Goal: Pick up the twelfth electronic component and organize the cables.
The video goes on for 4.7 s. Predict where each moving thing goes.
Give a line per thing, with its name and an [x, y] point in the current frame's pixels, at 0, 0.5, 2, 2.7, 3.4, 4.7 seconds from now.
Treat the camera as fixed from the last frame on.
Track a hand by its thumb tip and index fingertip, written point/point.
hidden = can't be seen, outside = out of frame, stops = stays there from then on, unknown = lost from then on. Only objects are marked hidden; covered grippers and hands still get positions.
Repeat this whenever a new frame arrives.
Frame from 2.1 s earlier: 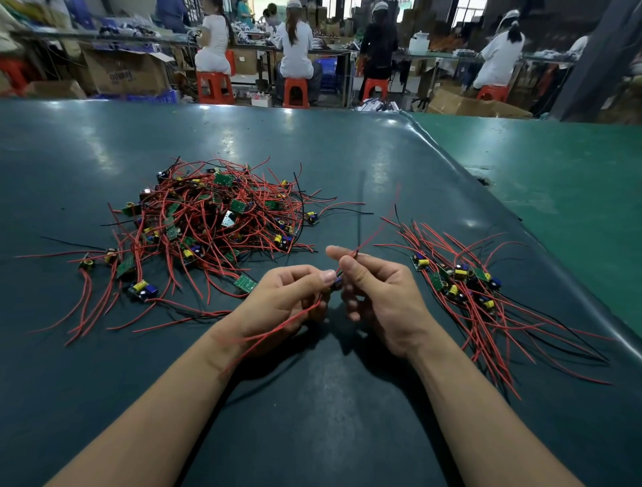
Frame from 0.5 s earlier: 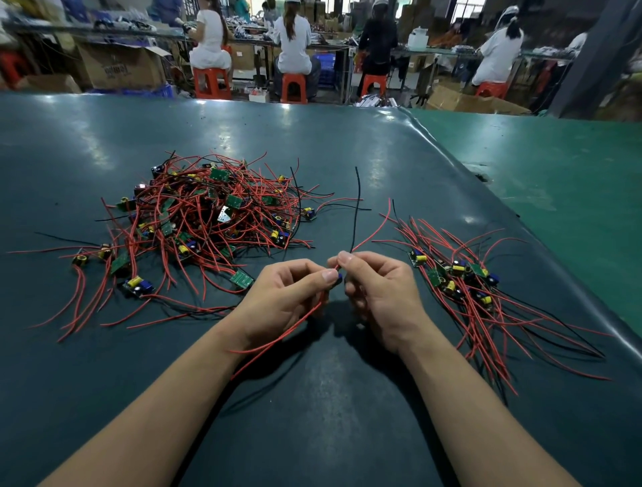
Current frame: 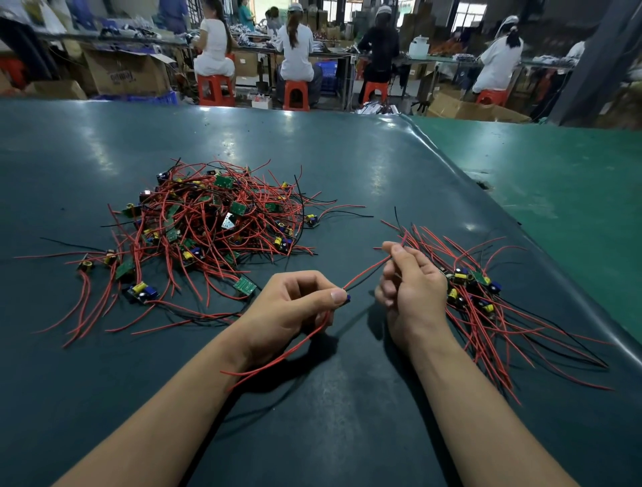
small circuit board with red and black wires: [343, 297] [342, 298] [346, 297] [300, 251] [325, 260] [329, 277]
left hand: [347, 297]/[340, 305] [341, 299]/[337, 308] [347, 299]/[339, 308] [302, 261]/[292, 247] [325, 276]/[325, 259] [341, 287]/[328, 284]
right hand: [390, 247]/[385, 245] [411, 241]/[404, 243] [381, 243]/[370, 253] [397, 233]/[382, 252] [362, 246]/[344, 259] [379, 252]/[381, 254]

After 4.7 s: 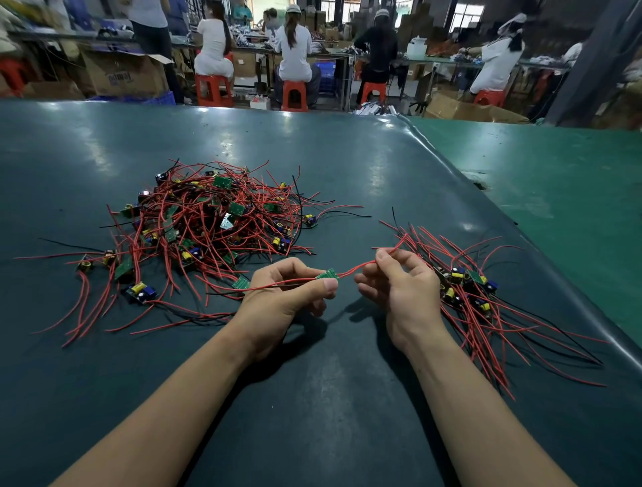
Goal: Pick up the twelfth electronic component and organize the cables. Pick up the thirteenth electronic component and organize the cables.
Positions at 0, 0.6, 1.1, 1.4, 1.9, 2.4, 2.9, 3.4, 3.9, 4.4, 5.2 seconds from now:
small circuit board with red and black wires: [327, 276] [331, 279] [331, 279] [331, 280] [324, 268] [326, 272] [334, 279] [308, 246] [371, 246] hidden hidden
small circuit board with red and black wires: [241, 284] [241, 284] [241, 284] [241, 284] [241, 284] [241, 284] [241, 284] hidden hidden hidden [257, 288]
left hand: [339, 286]/[327, 284] [340, 291]/[328, 287] [341, 292]/[327, 289] [340, 294]/[326, 290] [329, 279]/[320, 279] [333, 281]/[321, 283] [344, 292]/[329, 293] [301, 252]/[312, 258] [268, 230]/[292, 244] [311, 263]/[314, 273] [267, 297]/[262, 274]
right hand: [377, 252]/[379, 253] [401, 243]/[404, 252] [404, 248]/[418, 257] [414, 239]/[421, 256] [338, 267]/[327, 261] [337, 264]/[332, 271] [384, 248]/[385, 243] [354, 264]/[350, 249] [356, 248]/[363, 245] [456, 248]/[432, 260] [409, 231]/[374, 270]

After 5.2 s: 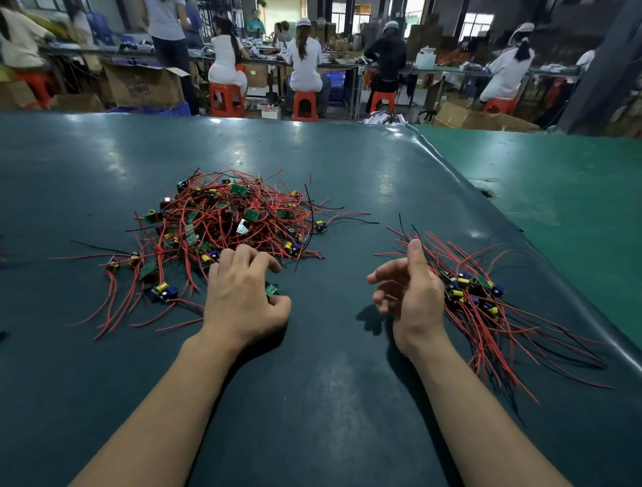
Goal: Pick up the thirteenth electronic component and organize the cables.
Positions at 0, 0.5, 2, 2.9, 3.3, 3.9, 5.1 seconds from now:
small circuit board with red and black wires: [270, 289] [312, 267] [308, 265] [349, 304] [347, 302] [345, 310] [334, 318]
left hand: [279, 297]/[274, 276] [306, 281]/[311, 265] [305, 250]/[315, 249] [348, 295]/[351, 292] [346, 301]/[357, 294] [357, 287]/[354, 303] [347, 303]/[339, 310]
right hand: [413, 237]/[380, 272] [365, 250]/[350, 272] [345, 282]/[336, 261] [354, 265]/[346, 274] [362, 255]/[369, 267] [352, 266]/[366, 273] [368, 258]/[365, 249]

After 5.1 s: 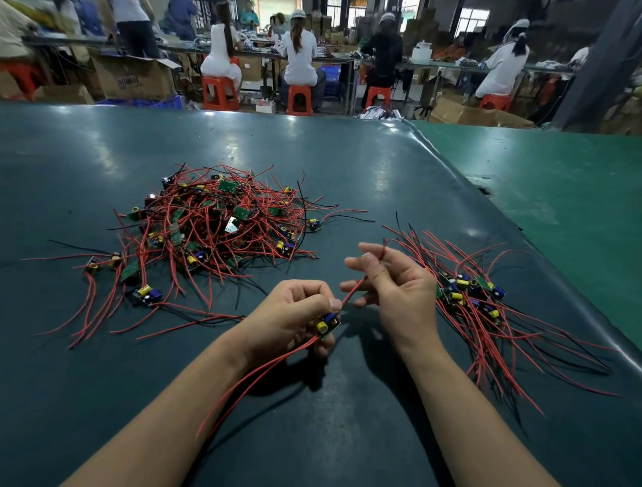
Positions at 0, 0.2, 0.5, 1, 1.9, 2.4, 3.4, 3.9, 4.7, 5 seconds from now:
small circuit board with red and black wires: [327, 323] [329, 324] [328, 330] [321, 313] [330, 331] [326, 322] [317, 269] [334, 272] [319, 267] [313, 264]
left hand: [341, 307]/[332, 315] [344, 307]/[332, 315] [344, 313]/[330, 319] [332, 294]/[325, 305] [344, 312]/[325, 318] [340, 304]/[328, 315] [310, 255]/[315, 262] [333, 279]/[327, 273] [317, 266]/[316, 269] [312, 264]/[312, 265]
right hand: [363, 259]/[360, 250] [374, 260]/[372, 252] [391, 252]/[387, 243] [340, 279]/[320, 273] [392, 251]/[386, 248] [396, 249]/[399, 254] [328, 272]/[316, 259] [343, 262]/[342, 272] [410, 247]/[400, 256] [405, 232]/[374, 243]

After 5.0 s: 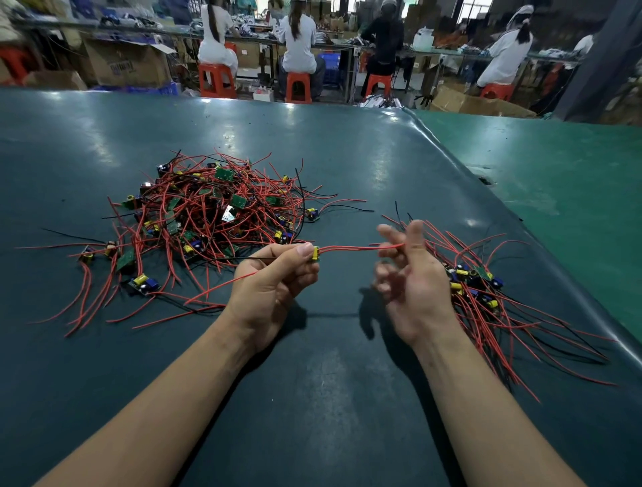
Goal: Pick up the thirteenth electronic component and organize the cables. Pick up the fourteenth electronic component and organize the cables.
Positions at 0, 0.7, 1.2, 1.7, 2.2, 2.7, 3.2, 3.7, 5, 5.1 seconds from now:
left hand: [311, 253]/[311, 254] [316, 260]/[318, 259] [314, 246]/[313, 267] [281, 236]/[298, 252] [284, 268]/[274, 261] [293, 265]/[311, 249] [346, 291]/[360, 275] [340, 263]/[336, 277] [318, 255]/[323, 257] [317, 254]/[322, 257]
right hand: [405, 221]/[374, 232] [412, 232]/[392, 244] [311, 280]/[309, 249] [442, 237]/[413, 257] [375, 244]/[359, 265] [338, 262]/[338, 259] [338, 270]/[329, 255] [392, 231]/[363, 256] [399, 236]/[388, 241] [403, 237]/[390, 242]

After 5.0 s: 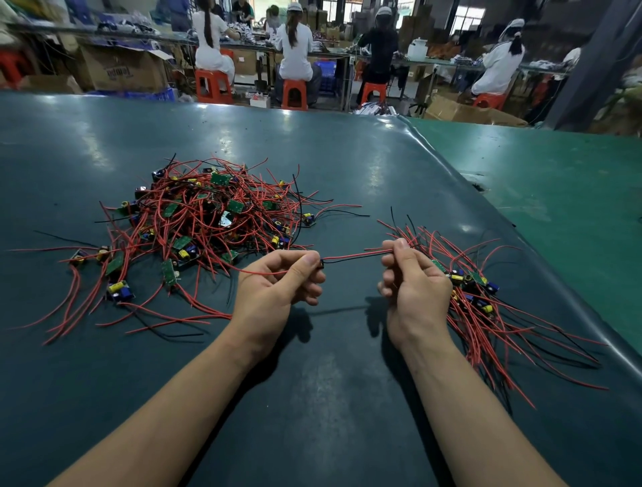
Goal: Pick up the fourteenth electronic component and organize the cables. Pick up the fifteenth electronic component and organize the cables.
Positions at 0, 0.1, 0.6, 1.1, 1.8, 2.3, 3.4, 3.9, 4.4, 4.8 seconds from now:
small circuit board with red and black wires: [318, 263] [318, 262] [313, 264] [367, 249] hidden hidden hidden hidden hidden hidden
small circuit board with red and black wires: hidden hidden hidden hidden hidden [194, 251] [322, 275] [339, 265] [315, 256] [324, 273]
left hand: [314, 258]/[319, 260] [313, 257]/[318, 261] [307, 245]/[323, 265] [215, 232]/[266, 238] [234, 261]/[199, 233] [206, 260]/[178, 240] [328, 275]/[330, 256] [324, 261]/[319, 263] [312, 260]/[314, 249] [320, 274]/[332, 269]
right hand: [395, 241]/[383, 246] [398, 241]/[385, 246] [313, 283]/[309, 255] [373, 247]/[376, 251] [396, 241]/[372, 265] [399, 241]/[378, 267] [334, 259]/[326, 266] [344, 257]/[344, 250] [324, 273]/[323, 265] [330, 263]/[330, 248]

